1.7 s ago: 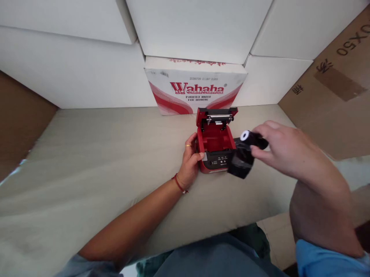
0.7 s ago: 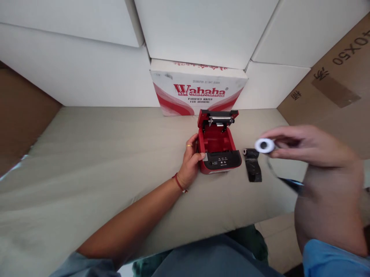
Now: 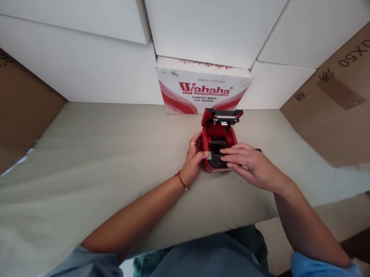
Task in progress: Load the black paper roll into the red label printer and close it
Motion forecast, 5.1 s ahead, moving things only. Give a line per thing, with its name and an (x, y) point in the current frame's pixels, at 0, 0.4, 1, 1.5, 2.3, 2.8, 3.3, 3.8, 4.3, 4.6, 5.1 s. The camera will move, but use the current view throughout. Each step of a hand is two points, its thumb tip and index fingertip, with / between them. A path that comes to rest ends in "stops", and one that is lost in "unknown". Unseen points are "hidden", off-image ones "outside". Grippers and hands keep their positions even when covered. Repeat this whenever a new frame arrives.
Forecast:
black paper roll with narrow core: (258, 151) (258, 151) (258, 151) (258, 151) (258, 151) (258, 151) (258, 151) (258, 151) (267, 155) (288, 147) (218, 142)
black paper roll with wide core: (218, 144) (218, 144) (218, 144) (218, 144) (218, 144) (218, 144) (217, 142) (243, 146) stops
right hand: (229, 161)/(217, 159) (234, 169)/(223, 164) (250, 107)/(230, 112) (238, 151)/(225, 146) (242, 145)/(224, 144) (224, 135)/(221, 142) (222, 142)/(217, 141) (247, 145)/(241, 141) (264, 156)/(259, 152) (280, 153)/(266, 144) (224, 139)/(214, 135)

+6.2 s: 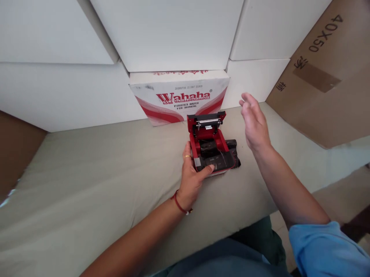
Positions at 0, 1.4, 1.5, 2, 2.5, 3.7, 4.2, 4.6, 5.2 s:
black paper roll with narrow core: (209, 147) hidden hidden hidden (203, 150) (246, 144) stops
black paper roll with wide core: (231, 145) (231, 145) (231, 145) (231, 145) (231, 145) (231, 145) (232, 143) (287, 137) (208, 144)
left hand: (213, 163)/(191, 138) (197, 161)/(191, 141) (197, 161)/(192, 141) (198, 160)/(190, 140) (198, 159)/(192, 141) (198, 158)/(192, 140) (197, 158)/(192, 141) (197, 157)/(192, 140) (213, 170)/(218, 160)
right hand: (246, 110)/(242, 94) (225, 170)/(212, 166) (227, 173)/(215, 166) (225, 178)/(215, 169) (213, 144)/(209, 145) (251, 142)/(249, 139) (231, 146)/(224, 142) (283, 147)/(271, 132) (212, 144)/(205, 139)

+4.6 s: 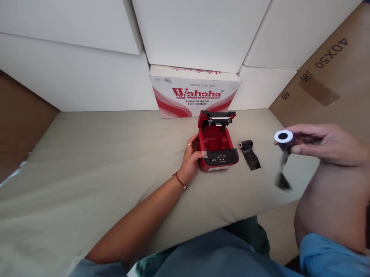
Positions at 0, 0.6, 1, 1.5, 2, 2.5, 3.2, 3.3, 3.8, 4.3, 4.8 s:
black paper roll with wide core: (290, 138) (214, 140) (215, 143) (215, 143) (215, 143) (215, 143) (215, 143) (215, 143) (215, 143) (213, 144) (249, 133)
left hand: (203, 151)/(199, 135) (217, 164)/(223, 155) (220, 166)/(226, 159) (219, 168)/(232, 162) (219, 169)/(232, 164) (219, 169)/(231, 164) (202, 150)/(198, 132) (203, 151)/(197, 131) (205, 152)/(197, 133) stops
right hand: (286, 148)/(275, 135) (217, 141)/(210, 136) (233, 126)/(228, 128) (235, 108)/(223, 105) (232, 144)/(220, 143) (232, 152)/(220, 145) (235, 166)/(221, 163) (235, 167)/(222, 162) (231, 161)/(224, 161) (216, 139)/(213, 143) (247, 139)/(242, 136)

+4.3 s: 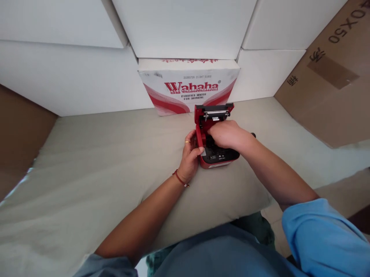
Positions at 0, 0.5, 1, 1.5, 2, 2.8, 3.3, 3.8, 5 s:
black paper roll with narrow core: (253, 136) (253, 136) (248, 139) (231, 138) (212, 137) (213, 139) (213, 139) hidden (213, 138)
black paper roll with wide core: (212, 140) (250, 126) (235, 137) (235, 137) (235, 137) (235, 137) (235, 137) hidden hidden
left hand: (203, 148)/(197, 131) (202, 148)/(196, 131) (202, 147)/(197, 131) (203, 147)/(196, 131) (203, 147)/(197, 131) (217, 157)/(198, 131) (217, 159)/(198, 131) (210, 155)/(198, 132) (203, 151)/(197, 129)
right hand: (215, 135)/(213, 139) (248, 133)/(243, 130) (253, 141)/(246, 136) (240, 139)/(236, 130) (218, 138)/(210, 134) (232, 160)/(222, 149) (245, 100)/(224, 106) (237, 142)/(223, 138) (217, 137)/(214, 140)

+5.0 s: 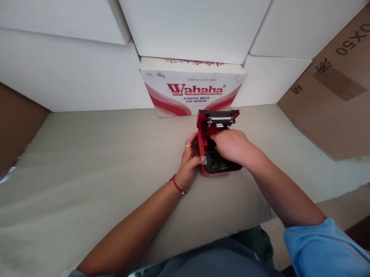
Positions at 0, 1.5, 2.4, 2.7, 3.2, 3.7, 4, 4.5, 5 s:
black paper roll with narrow core: (215, 145) (255, 153) stops
left hand: (204, 158)/(198, 134) (204, 157)/(199, 134) (205, 155)/(198, 133) (215, 162)/(199, 133) (220, 167)/(199, 133) stops

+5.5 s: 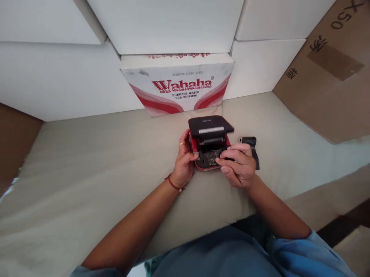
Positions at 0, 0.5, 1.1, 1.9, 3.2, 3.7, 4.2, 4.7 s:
black paper roll with narrow core: (248, 142) (248, 142) (248, 142) hidden (209, 142) stops
black paper roll with wide core: hidden (210, 141) (247, 125) (232, 140) stops
left hand: (198, 153)/(191, 130) (194, 147)/(191, 131) (193, 147)/(190, 131) (197, 147)/(191, 131) (201, 149)/(191, 131) unknown
right hand: (221, 168)/(211, 164) (212, 137)/(211, 139) (246, 131)/(238, 125) unknown

